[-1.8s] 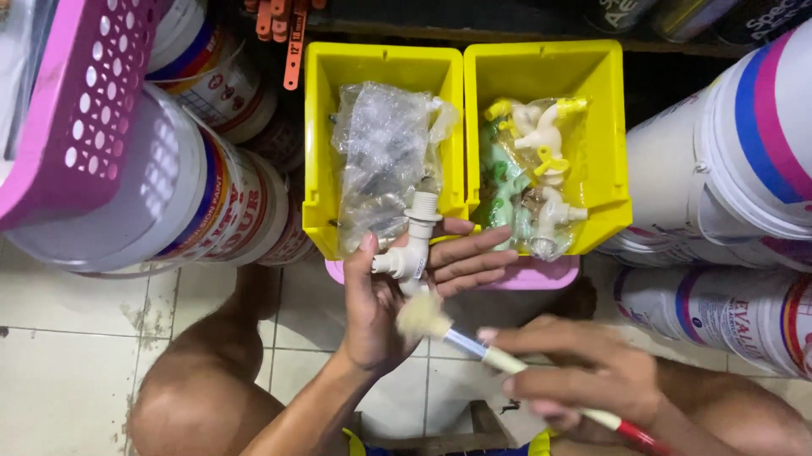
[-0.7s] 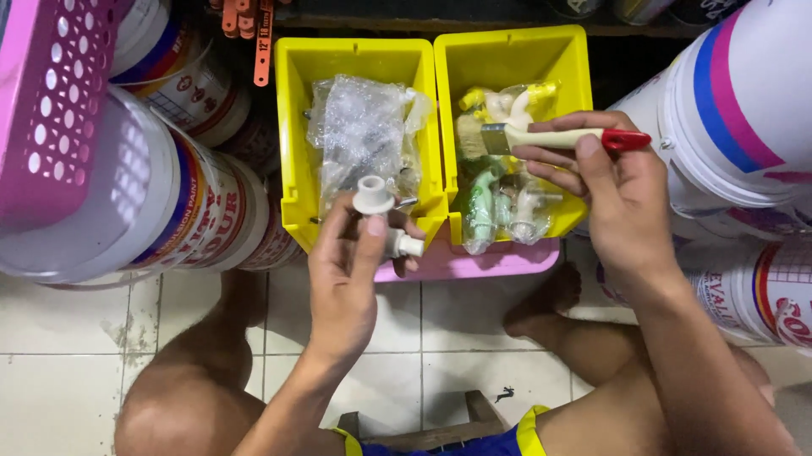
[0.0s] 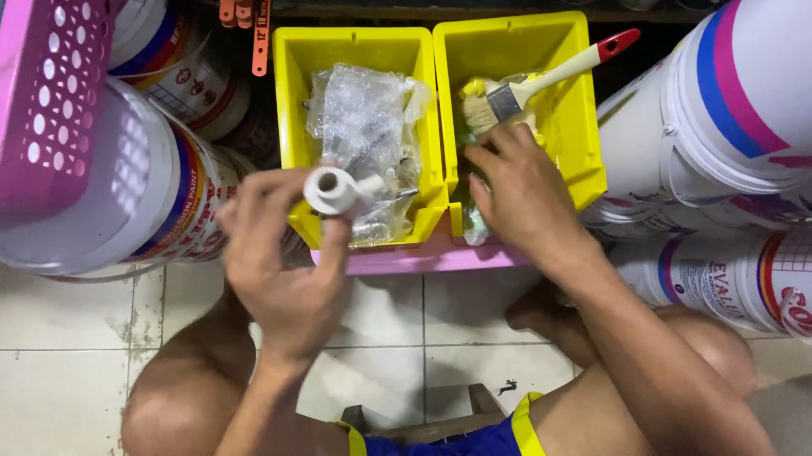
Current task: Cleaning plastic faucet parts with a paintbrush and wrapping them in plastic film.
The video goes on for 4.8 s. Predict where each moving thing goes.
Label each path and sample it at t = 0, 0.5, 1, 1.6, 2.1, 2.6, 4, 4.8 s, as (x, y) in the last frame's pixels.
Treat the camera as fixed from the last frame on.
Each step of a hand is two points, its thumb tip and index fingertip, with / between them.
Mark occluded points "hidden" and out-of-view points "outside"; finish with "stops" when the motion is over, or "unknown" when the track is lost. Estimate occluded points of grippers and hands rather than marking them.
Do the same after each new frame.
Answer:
paintbrush with red-tipped cream handle: (548, 79) (548, 79) (548, 79) (548, 79) (548, 79) (548, 79) (548, 79) (526, 138)
white plastic faucet body: (340, 193) (352, 167) (337, 161) stops
small brown hose nozzle fitting: hidden hidden hidden (506, 163) (458, 203) (437, 188) (439, 178) (424, 169)
left hand: (343, 208)/(324, 181) (368, 167)/(343, 126) (442, 344)/(449, 329) (549, 330)/(570, 339) (465, 218)/(456, 178) (446, 207)/(439, 192) (424, 187)/(432, 179) (415, 172)/(419, 166)
right hand: (469, 181)/(466, 148) (471, 179)/(461, 144) (470, 166)/(470, 155) (513, 171)/(523, 143) (471, 207)/(470, 180) (481, 196)/(478, 163) (550, 104)/(594, 26) (502, 135)/(505, 117)

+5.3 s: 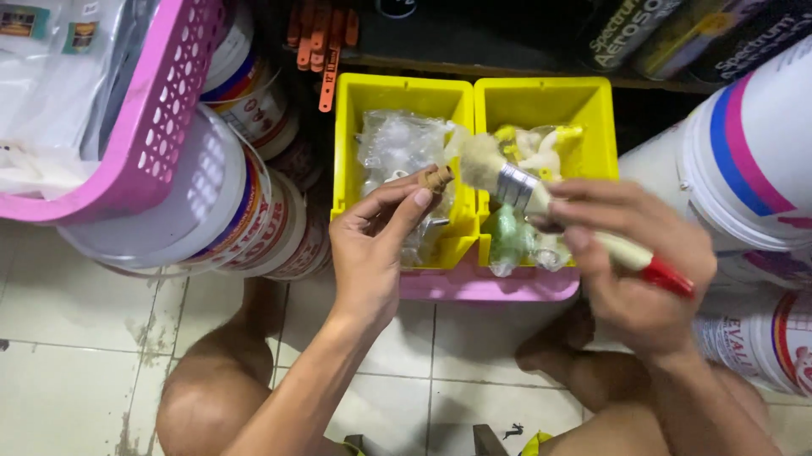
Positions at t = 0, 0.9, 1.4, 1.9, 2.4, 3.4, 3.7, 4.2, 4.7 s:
paintbrush with red-tipped cream handle: (571, 215) (520, 251) (513, 250) (525, 261) (590, 265) (563, 248) (570, 227) (570, 202) (635, 189)
small brown hose nozzle fitting: (436, 180) (419, 169) (419, 179) (432, 179) (458, 203) (434, 206) (455, 241) (506, 288) (477, 237)
left hand: (429, 194)/(430, 190) (409, 191)/(410, 183) (405, 199)/(408, 188) (428, 204)/(430, 195) (456, 232)/(451, 223) (414, 222)/(426, 212) (430, 249)/(440, 241) (491, 286)/(490, 281) (466, 248)/(460, 238)
right hand: (571, 223)/(559, 211) (525, 275)/(504, 250) (527, 278)/(501, 264) (547, 295)/(522, 272) (607, 276)/(571, 263) (580, 266)/(569, 245) (594, 233)/(593, 214) (577, 213)/(578, 178) (636, 192)/(635, 180)

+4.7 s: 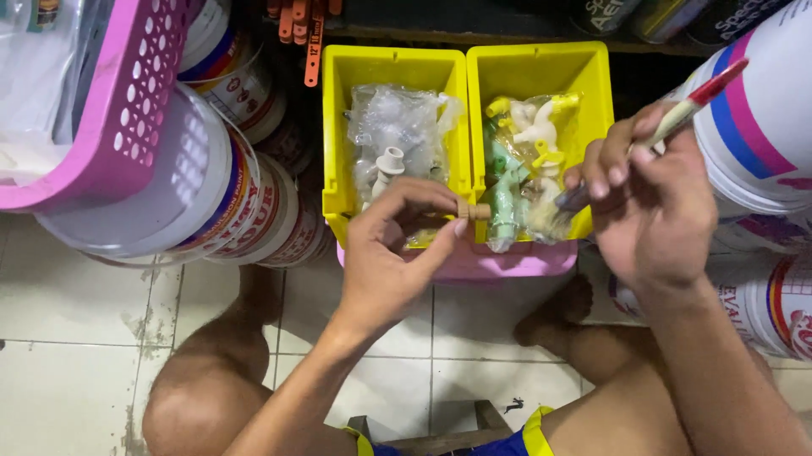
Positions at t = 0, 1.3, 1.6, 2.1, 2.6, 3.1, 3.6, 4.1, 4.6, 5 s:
paintbrush with red-tipped cream handle: (634, 155) (589, 247) (579, 234) (600, 255) (605, 252) (611, 239) (612, 245) (619, 231) (646, 212) (551, 254)
small brown hose nozzle fitting: (473, 210) (448, 192) (448, 195) (459, 201) (461, 201) (466, 202) (458, 196) (457, 194) (455, 204) (486, 210)
left hand: (462, 222)/(455, 212) (448, 202)/(440, 157) (440, 202)/(455, 169) (451, 203)/(456, 175) (456, 207)/(463, 182) (457, 212)/(449, 212) (452, 208)/(439, 209) (454, 204)/(445, 186) (454, 202)/(449, 192) (485, 225)/(483, 192)
right hand: (635, 157)/(634, 144) (599, 275)/(592, 248) (584, 250)/(574, 242) (618, 267)/(601, 249) (618, 259)/(605, 245) (611, 245)/(600, 235) (610, 250)/(597, 243) (643, 237)/(632, 222) (677, 207)/(655, 203) (504, 243)/(497, 220)

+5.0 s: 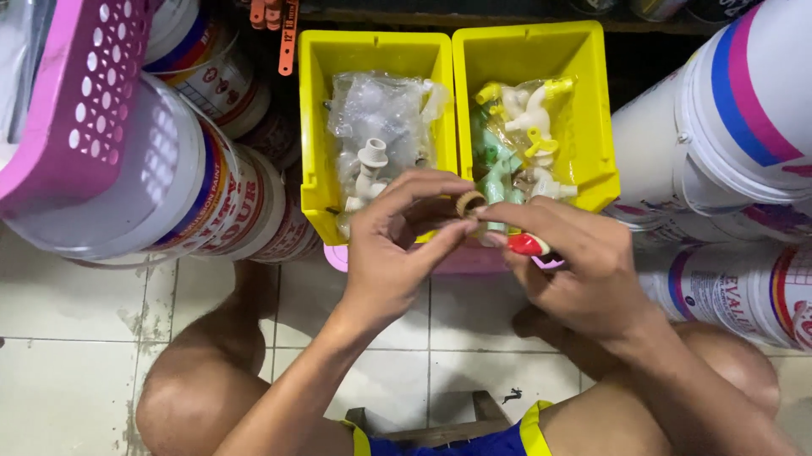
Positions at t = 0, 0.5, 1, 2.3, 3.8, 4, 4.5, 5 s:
paintbrush with red-tipped cream handle: (539, 251) (540, 257) (544, 273) (562, 264) (589, 234) (586, 238) (584, 246) (575, 245)
small brown hose nozzle fitting: (471, 205) (478, 220) (478, 220) (481, 217) (464, 208) (479, 223) (493, 239) (488, 240)
left hand: (470, 221)/(467, 186) (490, 242)/(477, 210) (485, 238)/(481, 204) (481, 237)/(487, 221) (459, 227)/(459, 197) (475, 243)/(473, 213) (489, 264)/(496, 232) (487, 261)/(490, 230)
right hand: (490, 239)/(483, 215) (486, 251)/(486, 227) (493, 241)/(490, 223) (493, 234)/(498, 219) (532, 209)/(531, 213) (530, 211)/(529, 219) (524, 216)/(524, 228) (524, 215)/(523, 220)

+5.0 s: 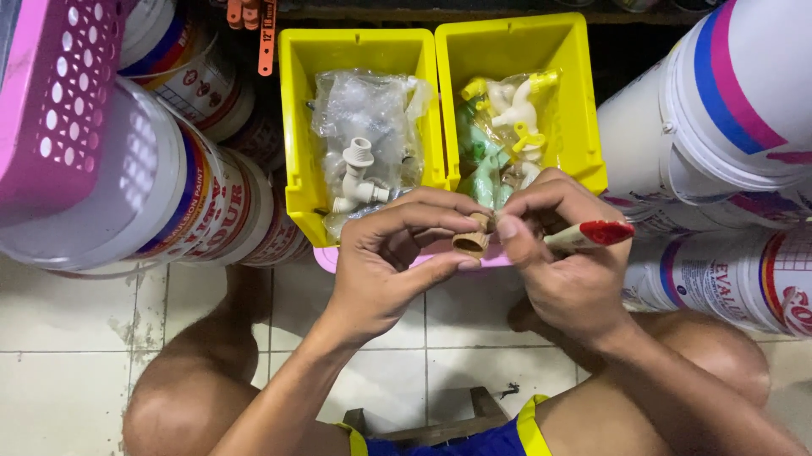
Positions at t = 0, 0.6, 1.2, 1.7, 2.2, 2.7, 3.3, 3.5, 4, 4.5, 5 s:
paintbrush with red-tipped cream handle: (561, 239) (633, 210) (570, 223) (566, 228) (533, 205) (528, 258) (586, 147) (619, 94) (532, 107) stops
small brown hose nozzle fitting: (473, 237) (452, 207) (435, 201) (424, 249) (408, 182) (397, 187) (383, 195) (399, 219) (394, 275) (398, 273) (475, 240)
left hand: (472, 258)/(474, 226) (462, 222)/(456, 187) (436, 212)/(432, 186) (423, 252)/(440, 224) (405, 199)/(402, 177) (397, 290)/(419, 271) (377, 217)/(376, 188) (395, 233)/(390, 205) (392, 287)/(397, 259) (402, 285)/(401, 252) (463, 242)/(480, 220)
right hand: (509, 211)/(509, 216) (668, 220)/(591, 175) (549, 202)/(524, 191) (549, 230)/(519, 227) (510, 189)/(495, 176) (531, 255)/(503, 261) (556, 116)/(549, 132) (609, 45)/(603, 86) (613, 53)/(633, 22) (417, 284)/(410, 266) (488, 247)/(492, 230)

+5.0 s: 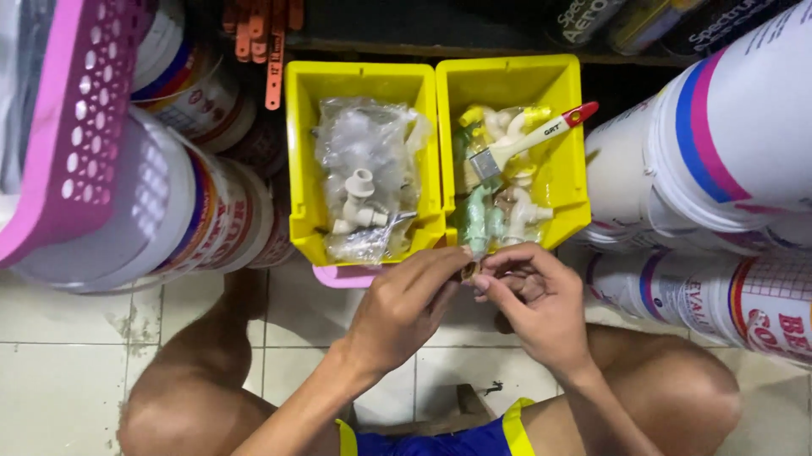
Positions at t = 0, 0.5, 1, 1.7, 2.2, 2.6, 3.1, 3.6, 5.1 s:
white plastic faucet body: (357, 204) (357, 204) (357, 204) (357, 204) (357, 204) (357, 204) (357, 204) (361, 212) (445, 276)
small brown hose nozzle fitting: (468, 271) (484, 301) (452, 304) (465, 280) (455, 274) (453, 276) (460, 273) (466, 281) (488, 279)
left hand: (457, 274)/(474, 257) (466, 306)/(476, 291) (443, 312)/(447, 306) (452, 298)/(459, 284) (455, 284)/(454, 266) (447, 289)/(446, 266) (460, 295)/(445, 268) (381, 217)/(361, 179) (455, 292)/(461, 268)
right hand: (480, 276)/(484, 260) (484, 302)/(488, 298) (457, 307)/(460, 303) (470, 283)/(481, 283) (464, 296)/(463, 277) (465, 303)/(467, 284) (463, 294)/(475, 272) (455, 304)/(466, 273) (481, 291)/(487, 256)

